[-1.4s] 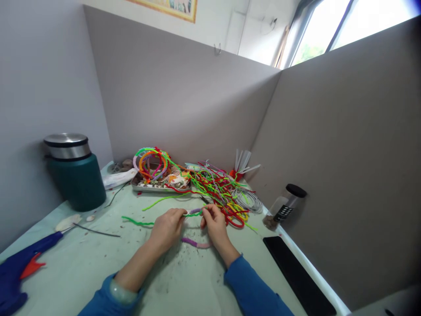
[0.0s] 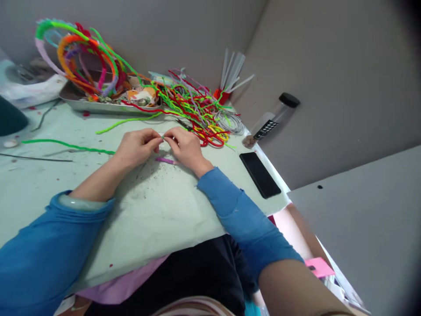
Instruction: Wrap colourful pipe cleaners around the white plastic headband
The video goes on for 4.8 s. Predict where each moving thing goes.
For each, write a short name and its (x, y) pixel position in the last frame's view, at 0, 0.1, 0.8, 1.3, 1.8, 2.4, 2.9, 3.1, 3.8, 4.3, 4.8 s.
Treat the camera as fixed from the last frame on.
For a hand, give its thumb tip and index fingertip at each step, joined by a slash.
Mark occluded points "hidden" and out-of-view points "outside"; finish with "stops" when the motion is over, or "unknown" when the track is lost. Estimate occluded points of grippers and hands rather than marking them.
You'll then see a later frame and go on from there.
headband wrapped in pink, red and purple: (172, 162) (172, 162) (172, 162) (172, 162) (172, 162) (172, 162) (188, 162) (192, 167) (175, 169) (157, 181) (159, 180)
green pipe cleaner: (82, 148) (82, 148) (81, 149) (77, 145) (84, 152) (77, 157) (58, 166) (56, 168) (61, 176) (64, 175) (66, 173)
left hand: (162, 141)/(161, 146) (162, 141)/(161, 144) (162, 144)/(161, 149) (158, 147)/(157, 155) (155, 142)/(159, 144) (156, 143)/(158, 150) (145, 131)/(149, 137) (141, 129)/(147, 135) (151, 133)/(154, 134) (153, 131)/(157, 134) (154, 132)/(159, 141)
right hand: (167, 139)/(165, 140) (166, 138)/(165, 140) (168, 141)/(167, 142) (168, 144)/(166, 147) (166, 142)/(167, 146) (164, 139)/(162, 142) (171, 134)/(169, 134) (171, 135)/(171, 137) (155, 135)/(158, 138) (157, 133)/(154, 129) (160, 132)/(154, 131)

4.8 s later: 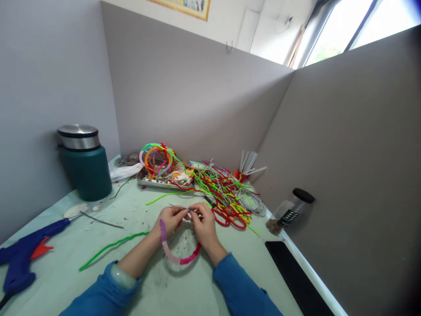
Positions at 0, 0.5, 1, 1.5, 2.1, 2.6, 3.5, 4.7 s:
headband wrapped in pink, red and purple: (182, 262) (181, 261) (180, 267) (180, 270) (185, 269) (184, 263) (183, 264) (199, 257)
green pipe cleaner: (122, 241) (121, 241) (121, 241) (121, 241) (120, 239) (119, 239) (118, 240) (128, 219)
left hand: (189, 210)/(190, 217) (188, 210)/(188, 218) (191, 214)/(189, 223) (190, 217)/(191, 222) (189, 219)/(188, 227) (188, 217)/(188, 222) (187, 217)/(187, 223) (182, 213)/(184, 216)

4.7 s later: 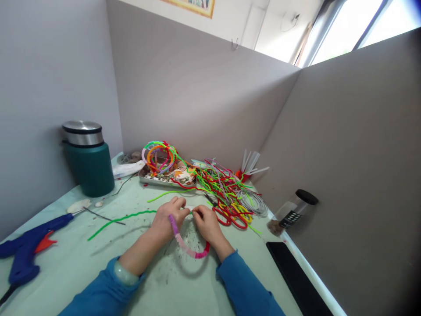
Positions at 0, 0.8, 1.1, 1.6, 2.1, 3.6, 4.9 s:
headband wrapped in pink, red and purple: (200, 255) (201, 272) (207, 273) (193, 264) (180, 261) (204, 259) (211, 268)
green pipe cleaner: (130, 216) (140, 215) (139, 211) (140, 214) (140, 214) (146, 208) (145, 211)
right hand: (195, 213)/(192, 215) (191, 220)/(190, 223) (191, 221)/(190, 226) (194, 212)/(191, 215) (192, 213)/(189, 212) (193, 218)/(190, 221) (191, 223)/(189, 226)

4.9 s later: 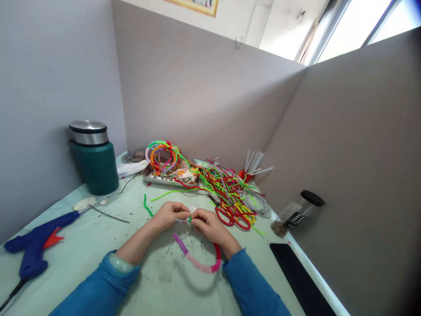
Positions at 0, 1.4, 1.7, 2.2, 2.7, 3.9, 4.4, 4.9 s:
headband wrapped in pink, red and purple: (214, 268) (198, 235) (197, 230) (195, 228) (192, 234) (164, 228) (158, 214) (159, 211)
green pipe cleaner: (149, 210) (202, 176) (203, 177) (202, 177) (205, 177) (194, 177) (203, 178) (215, 177)
left hand: (190, 215)/(190, 217) (184, 198)/(186, 199) (190, 202)/(192, 198) (189, 202)/(192, 197) (190, 202)/(190, 197) (201, 212)/(201, 206) (199, 216)/(200, 217) (197, 209)/(195, 220)
right hand: (194, 222)/(192, 225) (215, 201)/(214, 200) (216, 201)/(215, 200) (213, 203)/(212, 200) (211, 201)/(211, 202) (199, 207)/(198, 201) (202, 205)/(201, 203) (201, 205)/(202, 211)

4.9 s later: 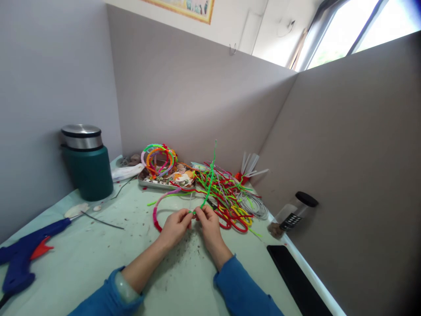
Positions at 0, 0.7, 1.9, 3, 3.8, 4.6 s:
headband wrapped in pink, red and purple: (155, 216) (165, 201) (172, 206) (163, 203) (176, 202) (174, 202)
green pipe cleaner: (211, 180) (203, 196) (206, 195) (197, 184) (204, 218) (204, 217)
left hand: (194, 213)/(192, 224) (196, 224)/(194, 232) (195, 228)/(193, 231) (191, 216)/(190, 218) (187, 224)/(190, 219) (197, 224)/(201, 223)
right hand: (198, 209)/(198, 215) (203, 209)/(201, 212) (206, 207)/(205, 212) (225, 208)/(221, 194) (203, 207)/(203, 213) (203, 208)/(203, 213)

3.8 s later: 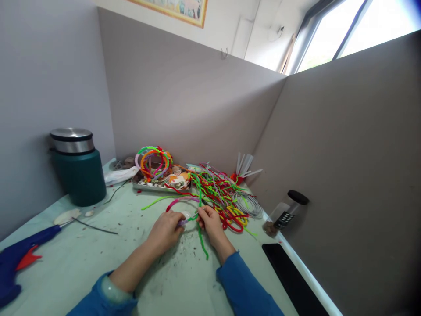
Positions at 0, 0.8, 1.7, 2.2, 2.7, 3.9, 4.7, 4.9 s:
headband wrapped in pink, red and purple: (171, 205) (169, 204) (166, 210) (165, 210) (165, 209) (165, 211) (160, 209) (158, 209)
green pipe cleaner: (199, 219) (199, 218) (200, 216) (199, 217) (199, 216) (195, 243) (209, 221) (208, 219)
red pipe cleaner: hidden hidden hidden hidden (228, 199) (187, 199) (215, 214) (214, 212)
left hand: (183, 226)/(185, 221) (193, 226)/(196, 225) (190, 230)/(188, 235) (189, 233)/(188, 237) (188, 232)/(187, 237) (187, 232)/(189, 235) (186, 221)/(186, 225) (185, 220)/(186, 221)
right hand: (199, 208)/(199, 215) (199, 210)/(198, 215) (227, 208)/(225, 210) (229, 207)/(228, 210) (232, 201)/(233, 202) (183, 218)/(181, 221) (218, 209)/(217, 212) (220, 206)/(219, 207)

